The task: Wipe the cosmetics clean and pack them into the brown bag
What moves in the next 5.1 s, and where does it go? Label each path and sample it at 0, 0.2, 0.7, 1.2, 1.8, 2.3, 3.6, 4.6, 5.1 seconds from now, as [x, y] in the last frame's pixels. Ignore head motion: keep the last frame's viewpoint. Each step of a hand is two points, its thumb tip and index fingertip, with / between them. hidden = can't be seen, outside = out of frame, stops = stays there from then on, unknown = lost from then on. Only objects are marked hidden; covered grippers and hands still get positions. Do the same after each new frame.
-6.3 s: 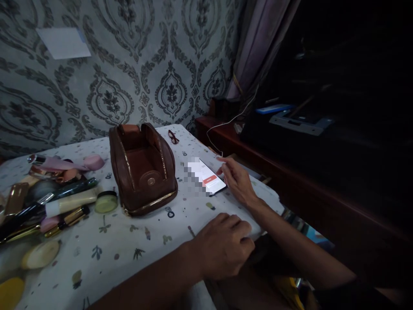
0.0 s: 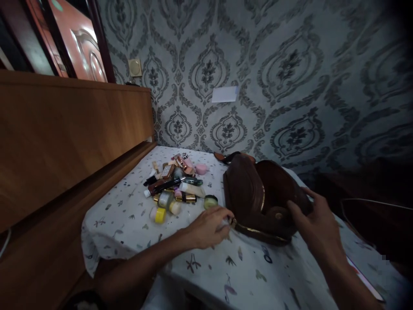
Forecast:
long black cosmetic stick: [166, 184] [166, 184] [169, 180] [158, 171] [165, 169] [165, 161] hidden hidden hidden
left hand: [228, 226]/[234, 218] [193, 186]/[197, 185] [169, 182]/[168, 180] [155, 175]/[158, 170] [169, 170]/[168, 163] [164, 163]/[162, 154] [166, 176]/[166, 176] unknown
right hand: [288, 198]/[297, 188] [298, 204]/[307, 193] [194, 203]/[189, 196] [199, 203]/[196, 196] [200, 203]/[196, 197] [200, 203]/[196, 197] [199, 203]/[194, 197] [206, 203]/[203, 191] [207, 197]/[208, 187]

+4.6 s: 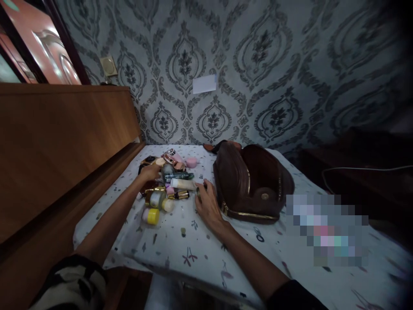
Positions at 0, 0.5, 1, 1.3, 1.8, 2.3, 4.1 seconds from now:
white wiping cloth: hidden [162, 163] hidden hidden hidden hidden [174, 211]
pale pink tube: [178, 158] [178, 158] [189, 163] [197, 173] [188, 173] stops

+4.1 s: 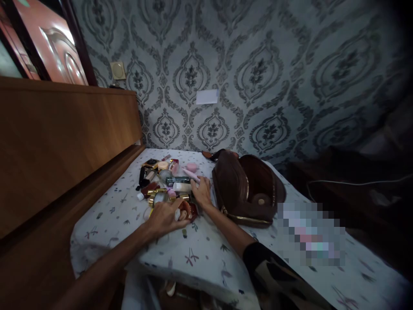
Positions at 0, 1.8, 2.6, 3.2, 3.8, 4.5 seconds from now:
red jar with gold lid: [185, 209] hidden [192, 203] [196, 201] [197, 198] [199, 193]
white wiping cloth: [177, 213] [204, 199] [184, 186] [147, 210] [140, 180] [188, 190]
small jar with yellow lid: [159, 214] [159, 214] [159, 214] [152, 213] [161, 191] [161, 191]
left hand: [186, 219]/[184, 205] [209, 200]/[210, 193] [189, 182]/[186, 190] [154, 214]/[144, 213] [150, 174]/[145, 177] [196, 194]/[195, 180]

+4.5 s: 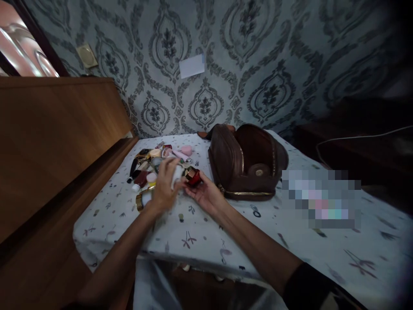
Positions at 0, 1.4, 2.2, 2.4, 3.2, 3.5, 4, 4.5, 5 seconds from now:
red jar with gold lid: [192, 176] [198, 177] [197, 177] [198, 177] [198, 183] [196, 177] [200, 175] [193, 180] [201, 175]
white wiping cloth: [176, 174] [140, 196] [129, 178] [126, 173] [196, 170] [186, 166] [188, 168] [185, 168] [188, 165]
frosted jar with gold lid: [144, 201] [147, 206] [130, 190] [126, 187] stops
left hand: [184, 176]/[183, 161] [146, 202]/[145, 189] unknown
right hand: [196, 171]/[192, 173] [203, 171]/[192, 173] [202, 170]/[193, 173] [203, 170]/[193, 171] [197, 171]/[195, 177] [192, 175]/[194, 171] [201, 168]/[195, 173] [199, 170]/[186, 179] [206, 166]/[194, 174]

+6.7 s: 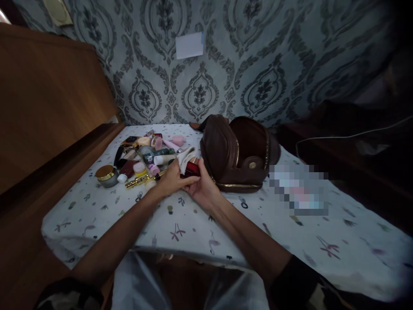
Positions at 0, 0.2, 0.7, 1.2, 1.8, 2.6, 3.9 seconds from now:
red jar with gold lid: [192, 169] [187, 164] [184, 171] [189, 167] [190, 167] [193, 157] [189, 163]
white wiping cloth: [185, 158] [180, 153] [180, 157] [184, 159] [185, 161] [180, 153] [170, 158]
left hand: [199, 175]/[194, 158] [194, 167]/[192, 156] [187, 160]/[189, 156] [193, 172]/[191, 151] [188, 161]/[192, 154] [188, 159]/[188, 154] [180, 151]/[181, 163]
right hand: [197, 156]/[183, 162] [193, 157]/[184, 163] [185, 164]/[185, 165] [192, 160]/[188, 162] [191, 161]/[192, 165] [192, 161]/[202, 158] [186, 171]/[190, 153]

